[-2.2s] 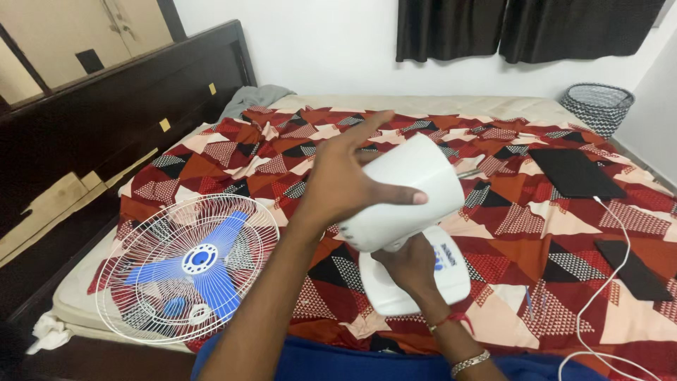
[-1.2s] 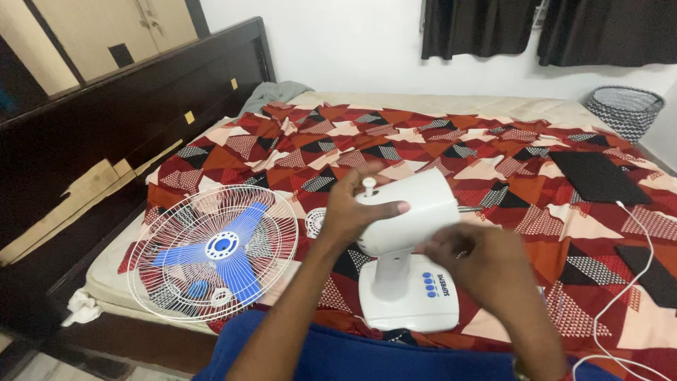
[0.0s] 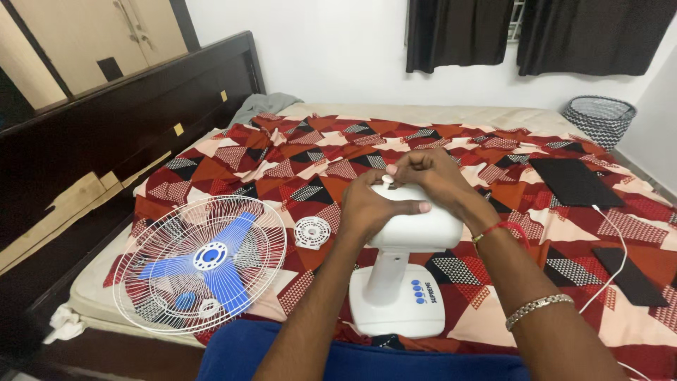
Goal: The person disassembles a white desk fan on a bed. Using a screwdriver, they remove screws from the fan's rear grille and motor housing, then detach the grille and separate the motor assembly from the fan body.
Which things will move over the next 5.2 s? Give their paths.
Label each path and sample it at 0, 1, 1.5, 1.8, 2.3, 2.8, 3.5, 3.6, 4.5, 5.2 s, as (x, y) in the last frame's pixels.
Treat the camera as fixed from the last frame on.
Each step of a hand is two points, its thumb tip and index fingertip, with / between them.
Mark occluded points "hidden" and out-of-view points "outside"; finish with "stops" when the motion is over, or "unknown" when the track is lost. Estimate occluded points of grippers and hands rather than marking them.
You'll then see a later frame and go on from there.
left hand: (425, 212)/(397, 188) (417, 212)/(392, 170) (419, 210)/(377, 157) (382, 204)/(377, 169) (364, 189)/(381, 176) (364, 183)/(379, 179) (366, 184)/(379, 181) (367, 185)/(379, 180) (367, 190)/(379, 180) (363, 192)/(373, 202)
right hand: (392, 176)/(393, 179) (385, 189)/(378, 161) (381, 187)/(383, 158) (387, 184)/(385, 159) (388, 184)/(382, 152) (384, 188)/(385, 157) (383, 189)/(379, 155) (382, 188)/(380, 156) (378, 201)/(364, 144) (377, 182)/(378, 181)

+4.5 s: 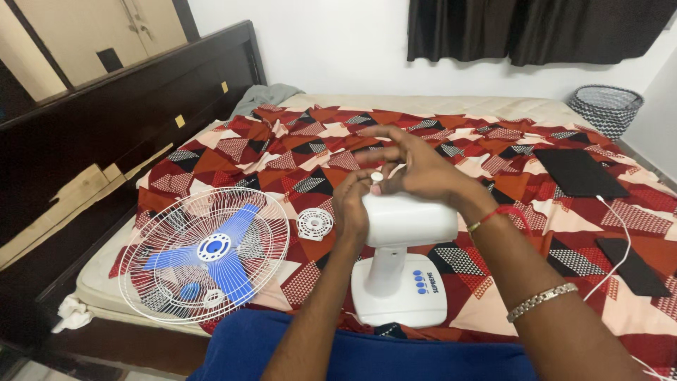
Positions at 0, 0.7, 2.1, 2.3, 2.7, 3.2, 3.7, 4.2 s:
left hand: (365, 184)/(378, 174) (361, 186)/(371, 196) (364, 181)/(380, 195) (369, 183)/(380, 196) (363, 193)/(370, 189) (372, 192)/(370, 187) (380, 203)/(372, 195) (382, 206)/(367, 194)
right hand: (376, 194)/(362, 137) (375, 175)/(376, 175) (385, 188)/(365, 166) (384, 190)/(369, 163) (380, 185)/(395, 159) (379, 186)/(416, 170) (382, 199)/(370, 154) (382, 193)/(369, 147)

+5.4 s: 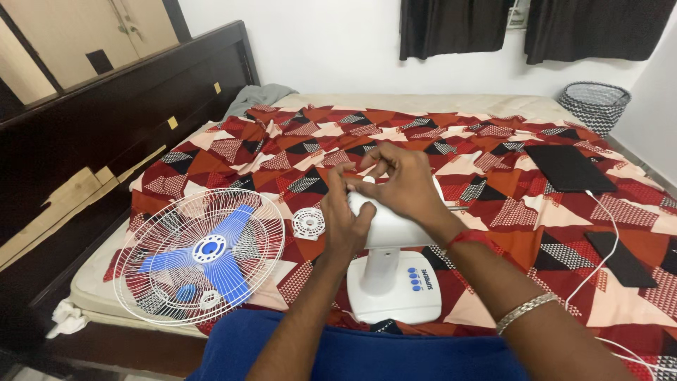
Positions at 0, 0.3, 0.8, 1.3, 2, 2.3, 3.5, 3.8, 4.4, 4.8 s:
left hand: (367, 203)/(352, 165) (374, 205)/(362, 165) (372, 205)/(367, 169) (370, 192)/(371, 178) (355, 185)/(371, 186) (371, 183)/(378, 188) (372, 181)/(374, 194) (365, 171)/(374, 190) (357, 172)/(376, 187) (373, 179)/(376, 195)
right hand: (355, 185)/(369, 169) (379, 189)/(372, 180) (361, 186)/(381, 189) (389, 189)/(377, 177) (372, 199)/(387, 184) (396, 210)/(376, 179) (397, 207)/(373, 180) (397, 202)/(379, 184) (396, 206)/(376, 182) (399, 212)/(371, 180)

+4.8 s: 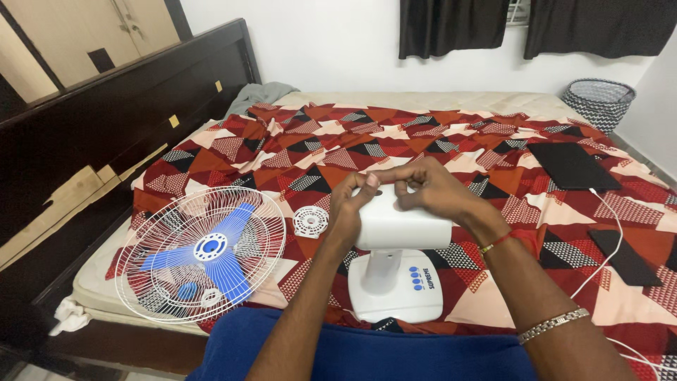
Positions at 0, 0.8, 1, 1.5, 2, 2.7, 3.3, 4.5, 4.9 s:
left hand: (373, 176)/(376, 192) (362, 170)/(376, 187) (354, 168)/(376, 186) (364, 167)/(379, 187) (373, 176)/(374, 195) (362, 170)/(376, 186) (366, 171)/(372, 192) (362, 172)/(372, 187) (371, 177)/(373, 192)

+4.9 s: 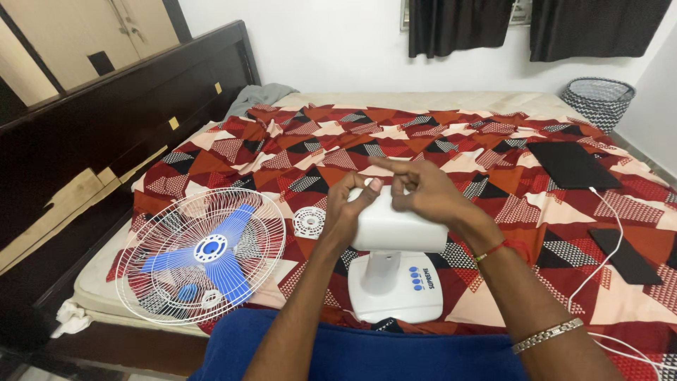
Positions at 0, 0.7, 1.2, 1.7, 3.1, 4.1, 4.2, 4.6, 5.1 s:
small white oscillation knob: (370, 183) (373, 183) (371, 184) (373, 182) hidden (311, 165) (297, 173) (291, 236) (293, 260)
left hand: (370, 178)/(373, 193) (368, 176)/(374, 191) (361, 174)/(375, 186) (360, 174)/(376, 187) (376, 187)/(368, 187) (310, 171)/(328, 172) (298, 179)/(304, 163) (294, 241)/(296, 239) (296, 267)/(293, 266)
right hand: (397, 206)/(373, 169) (396, 209)/(367, 178) (392, 203)/(371, 170) (382, 188)/(375, 175) (354, 181)/(387, 185) (365, 191)/(370, 184) (364, 191)/(370, 184) (361, 190)/(373, 189) (357, 189)/(372, 188)

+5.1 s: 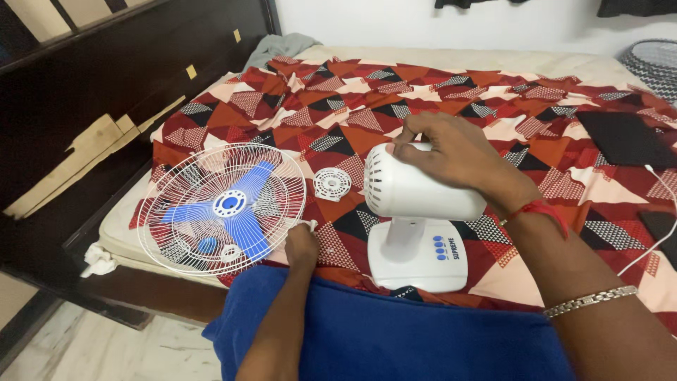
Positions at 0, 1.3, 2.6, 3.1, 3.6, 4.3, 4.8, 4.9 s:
white plastic motor cover: (423, 184) (418, 185) (425, 182) (425, 181) (351, 182) (291, 196) (348, 179) (355, 178)
small white oscillation knob: (312, 225) (326, 234) (326, 234) (326, 234) (326, 234) (326, 234) hidden hidden
left hand: (313, 232)/(310, 232) (335, 250)/(333, 246) (407, 207)/(374, 150) (414, 215)/(376, 148) (344, 216)/(307, 156) (279, 223)/(264, 209) (365, 201)/(320, 189) (370, 202)/(327, 192)
right hand: (393, 153)/(408, 152) (390, 151)/(407, 150) (499, 151)/(487, 131) (492, 178)/(491, 167) (494, 177)/(491, 166) (498, 173)/(496, 166) stops

